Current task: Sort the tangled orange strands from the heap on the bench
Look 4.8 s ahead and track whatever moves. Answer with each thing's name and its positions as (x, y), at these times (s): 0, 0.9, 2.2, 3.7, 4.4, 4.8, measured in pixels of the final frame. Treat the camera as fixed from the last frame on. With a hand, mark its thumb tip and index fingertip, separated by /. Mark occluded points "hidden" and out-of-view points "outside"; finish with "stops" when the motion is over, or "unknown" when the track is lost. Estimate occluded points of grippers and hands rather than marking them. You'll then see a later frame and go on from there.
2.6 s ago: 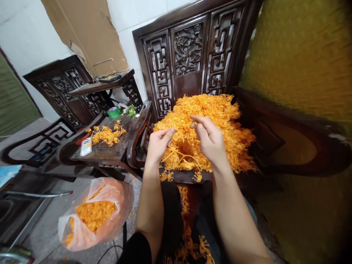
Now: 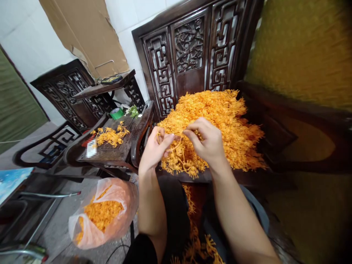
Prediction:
orange branched plastic sprig: (179, 153) (175, 151) hidden (159, 151) (148, 149) (135, 163)
right hand: (185, 131)/(185, 134) (202, 116)/(200, 116) (196, 120)/(196, 127) (191, 107)/(188, 111) (153, 133)/(153, 130) (183, 113)/(185, 115)

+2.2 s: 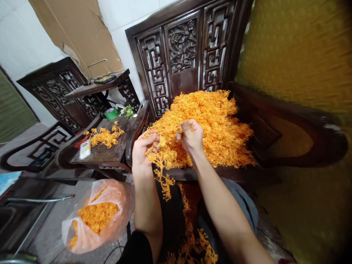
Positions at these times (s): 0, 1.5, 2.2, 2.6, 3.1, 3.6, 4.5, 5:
orange branched plastic sprig: hidden (154, 151) (143, 149) (130, 164) (143, 149) (130, 163) (158, 148) (153, 145)
right hand: (189, 119)/(190, 126) (185, 107)/(182, 110) (148, 133)/(148, 130) (177, 113)/(179, 115) (149, 130)/(147, 126) (182, 119)/(182, 119) (181, 123)/(180, 120) (163, 144)/(154, 132)

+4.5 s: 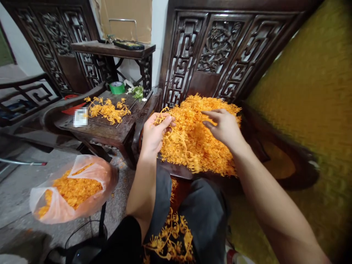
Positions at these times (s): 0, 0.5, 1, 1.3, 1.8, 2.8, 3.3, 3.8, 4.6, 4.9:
orange branched plastic sprig: (179, 139) (175, 134) (185, 137) (181, 138) (171, 119) (164, 112) (167, 111) (180, 109) (164, 105) (164, 109)
left hand: (171, 116)/(166, 117) (173, 116)/(169, 115) (186, 133)/(181, 118) (181, 121)/(178, 117) (174, 119)/(172, 111) (169, 119)/(165, 117) (169, 121)/(166, 121) (181, 123)/(178, 126) (162, 118)/(156, 125) (163, 119)/(154, 127)
right hand: (203, 122)/(201, 118) (185, 137)/(181, 121) (211, 128)/(203, 125) (193, 143)/(189, 136) (204, 161)/(208, 162) (199, 168)/(196, 163) (181, 169)/(186, 184) (195, 145)/(193, 154) (204, 121)/(199, 121) (189, 103)/(189, 99)

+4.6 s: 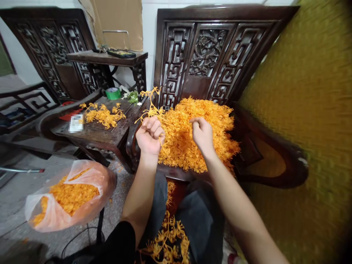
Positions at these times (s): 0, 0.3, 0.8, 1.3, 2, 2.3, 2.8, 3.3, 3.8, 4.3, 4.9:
orange branched plastic sprig: (152, 110) (153, 113) (167, 138) (185, 145) (184, 135) (191, 140) (186, 141) (176, 137) (176, 145) (172, 137) (168, 131)
left hand: (151, 122)/(146, 129) (152, 123)/(144, 131) (165, 129)/(157, 126) (179, 144)/(179, 144) (168, 129)/(169, 129) (172, 129)/(171, 131) (174, 133)/(175, 132) (168, 133)/(170, 130) (177, 132)/(176, 134) (163, 122)/(161, 124) (174, 139)/(165, 110)
right hand: (194, 123)/(189, 123) (179, 107)/(179, 103) (175, 133)/(180, 138) (187, 129)/(185, 135) (203, 123)/(202, 121) (215, 118)/(209, 110) (185, 130)/(182, 120) (236, 134)/(234, 142) (174, 136)/(171, 140) (204, 128)/(196, 128) (194, 129)/(190, 137)

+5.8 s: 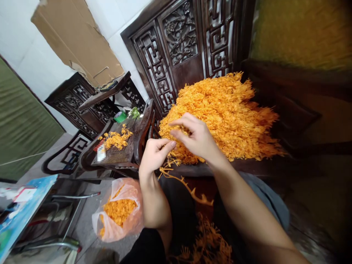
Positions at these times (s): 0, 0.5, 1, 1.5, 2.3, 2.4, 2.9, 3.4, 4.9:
orange branched plastic sprig: (179, 180) (173, 183) (161, 190) (164, 188) (202, 195) (207, 194) (224, 206) hidden hidden
orange branched plastic sprig: (206, 242) (206, 242) (206, 242) (206, 242) (206, 242) (206, 242) (192, 261) (162, 195) (170, 166)
left hand: (176, 143)/(175, 152) (167, 140)/(168, 150) (165, 147)/(163, 158) (157, 142)/(161, 150) (186, 182)/(186, 162) (194, 213)/(187, 194) outside (158, 214)/(152, 218) (170, 140)/(174, 146)
right hand: (175, 127)/(174, 121) (172, 134)/(170, 134) (175, 134)/(173, 136) (198, 84)/(196, 86) (191, 180)/(187, 172) (198, 186)/(196, 183) (198, 197)/(199, 194) (194, 182)/(188, 176) (213, 107)/(214, 100)

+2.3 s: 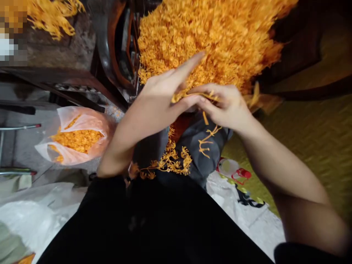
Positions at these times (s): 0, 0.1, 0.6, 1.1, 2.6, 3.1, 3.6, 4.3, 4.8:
orange branched plastic sprig: (205, 117) (190, 122) (189, 133) hidden hidden hidden hidden hidden hidden
orange branched plastic sprig: (169, 160) (169, 160) (167, 168) (146, 120) (171, 76) (188, 73) (193, 80) (151, 97) (161, 104)
left hand: (200, 96)/(205, 67) (181, 136)/(175, 120) (160, 177)/(158, 177) (145, 138)/(136, 142) outside/(200, 22) (215, 5)/outside outside outside (195, 58)/outside
right hand: (192, 102)/(184, 94) (184, 115)/(180, 112) (170, 127)/(170, 126) (182, 110)/(176, 104) outside outside outside outside/(264, 1) outside/(231, 13)

